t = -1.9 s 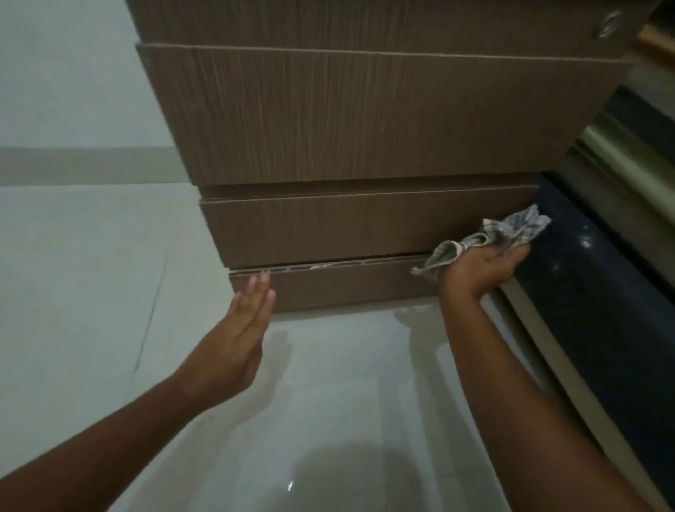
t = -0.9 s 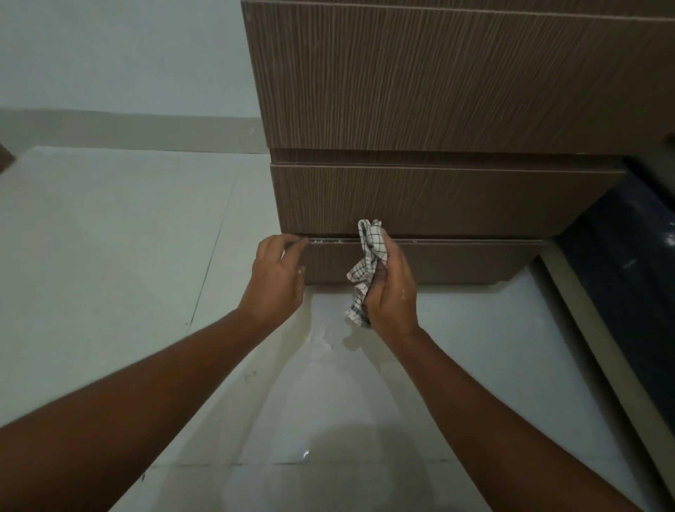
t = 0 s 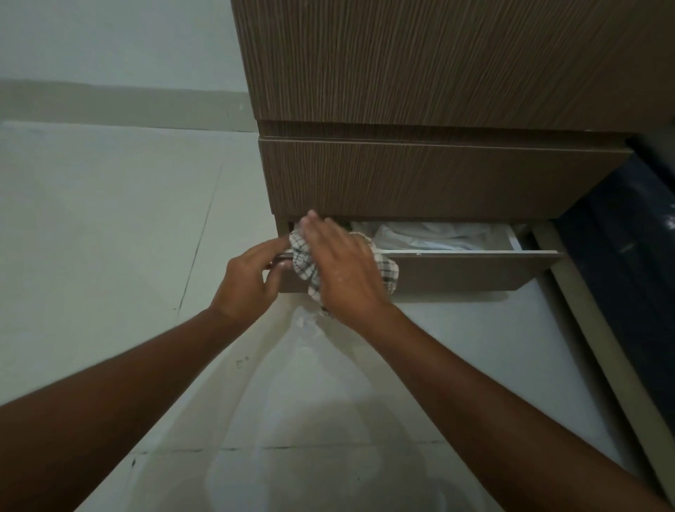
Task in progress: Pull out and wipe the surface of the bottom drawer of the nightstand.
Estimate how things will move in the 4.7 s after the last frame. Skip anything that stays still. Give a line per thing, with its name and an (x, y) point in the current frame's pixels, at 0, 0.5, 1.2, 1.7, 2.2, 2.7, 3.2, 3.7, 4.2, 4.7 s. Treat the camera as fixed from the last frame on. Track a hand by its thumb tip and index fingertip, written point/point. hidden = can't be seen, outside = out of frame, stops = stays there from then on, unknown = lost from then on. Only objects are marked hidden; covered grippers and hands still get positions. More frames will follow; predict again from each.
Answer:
checkered cloth: (327, 264) (375, 261) (538, 266) (374, 248) (357, 255) (467, 254) (524, 261) (435, 217) (403, 257) (492, 261)
brown wooden bottom drawer: (413, 272) (423, 268) (411, 273) (433, 275) (412, 270) (405, 275) (415, 277) (418, 276) (419, 273) (408, 269)
right hand: (316, 271)/(307, 219) (352, 262)/(343, 243) (569, 245)/(551, 251) (385, 228)/(370, 218) (283, 258)/(281, 235) (406, 250)/(402, 249) (532, 229)/(525, 242) (467, 191)/(444, 193) (341, 254)/(338, 244) (511, 236)/(501, 246)

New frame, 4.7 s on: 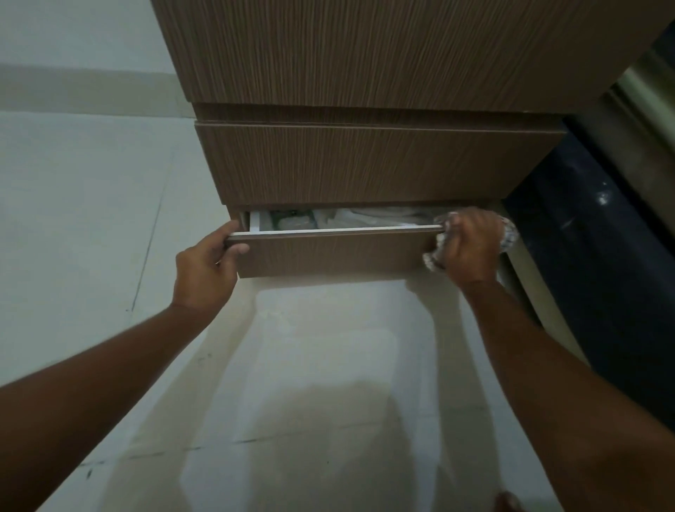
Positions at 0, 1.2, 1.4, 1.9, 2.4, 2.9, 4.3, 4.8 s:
checkered cloth: (447, 243) (320, 271) (314, 263) (277, 226) (279, 227) (392, 226) (273, 233) (331, 230)
brown wooden bottom drawer: (364, 254) (354, 229) stops
left hand: (241, 246)/(235, 225) (248, 220)/(232, 233) (246, 219)/(229, 231) (236, 218)/(225, 223) (231, 213)/(227, 218) (231, 213)/(229, 215) (225, 218)/(225, 218) (226, 219)/(230, 218)
right hand: (464, 218)/(455, 228) (356, 264)/(341, 262) (320, 269)/(327, 260) (271, 264)/(264, 224) (274, 257)/(255, 228) (369, 248)/(385, 215) (257, 261)/(274, 224) unknown

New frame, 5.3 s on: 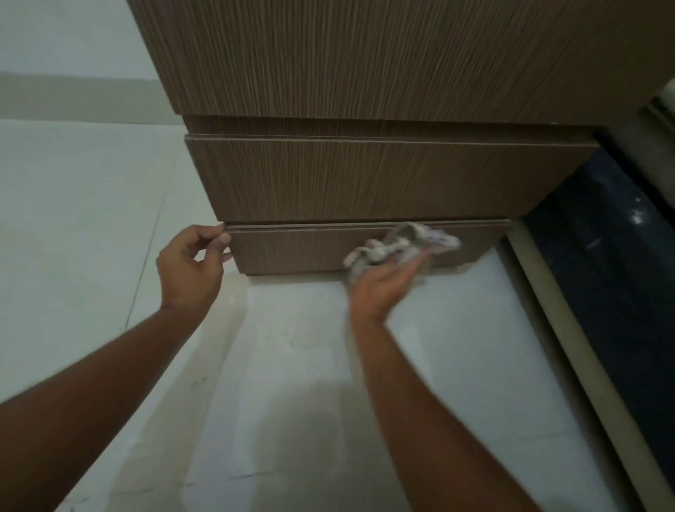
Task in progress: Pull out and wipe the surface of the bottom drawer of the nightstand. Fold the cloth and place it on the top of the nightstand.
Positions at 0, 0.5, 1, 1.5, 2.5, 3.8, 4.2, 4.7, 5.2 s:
checkered cloth: (401, 246) (311, 258) (428, 249) (438, 268) (325, 258) (306, 265) (302, 274) (304, 282) (291, 281)
left hand: (222, 238)/(224, 238) (222, 238)/(223, 235) (224, 238)/(224, 237) (231, 248)/(214, 252) (262, 224)/(268, 224) (295, 249)/(312, 247) (301, 251)/(314, 247) (266, 252)/(273, 251) (271, 254)/(290, 244)
right hand: (399, 260)/(429, 240) (299, 253)/(331, 253) (419, 250)/(439, 250) (466, 263)/(469, 264) (402, 231)/(397, 242) (360, 245)/(344, 243) (338, 250)/(330, 242) (367, 255)/(373, 232) (344, 285)/(339, 274)

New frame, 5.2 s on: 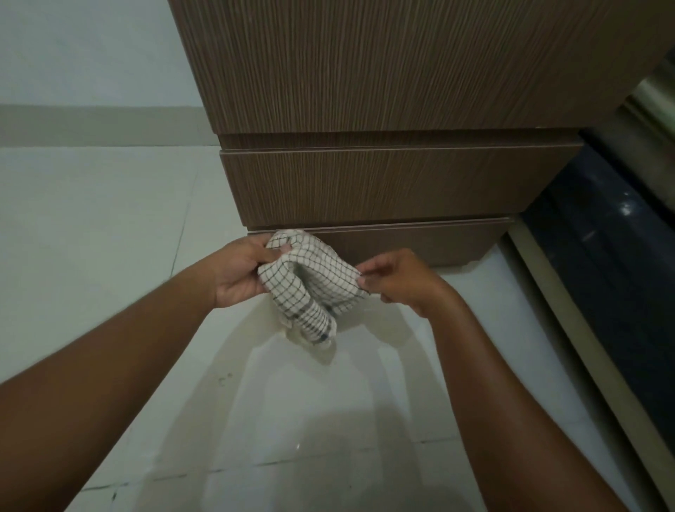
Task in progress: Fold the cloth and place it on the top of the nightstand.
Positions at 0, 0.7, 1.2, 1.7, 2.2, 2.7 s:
checkered cloth: (309, 279) (334, 291) (350, 304) (337, 283) (339, 264) (446, 171)
left hand: (291, 253)/(307, 245) (288, 275)/(279, 277) (294, 250)/(302, 244) (331, 229)/(333, 235) (336, 245)/(336, 236) (435, 164)/(433, 150)
right hand: (357, 281)/(352, 271) (385, 267)/(385, 265) (364, 287)/(355, 274) (347, 260)/(349, 241) (360, 229)/(363, 223) (471, 122)/(472, 113)

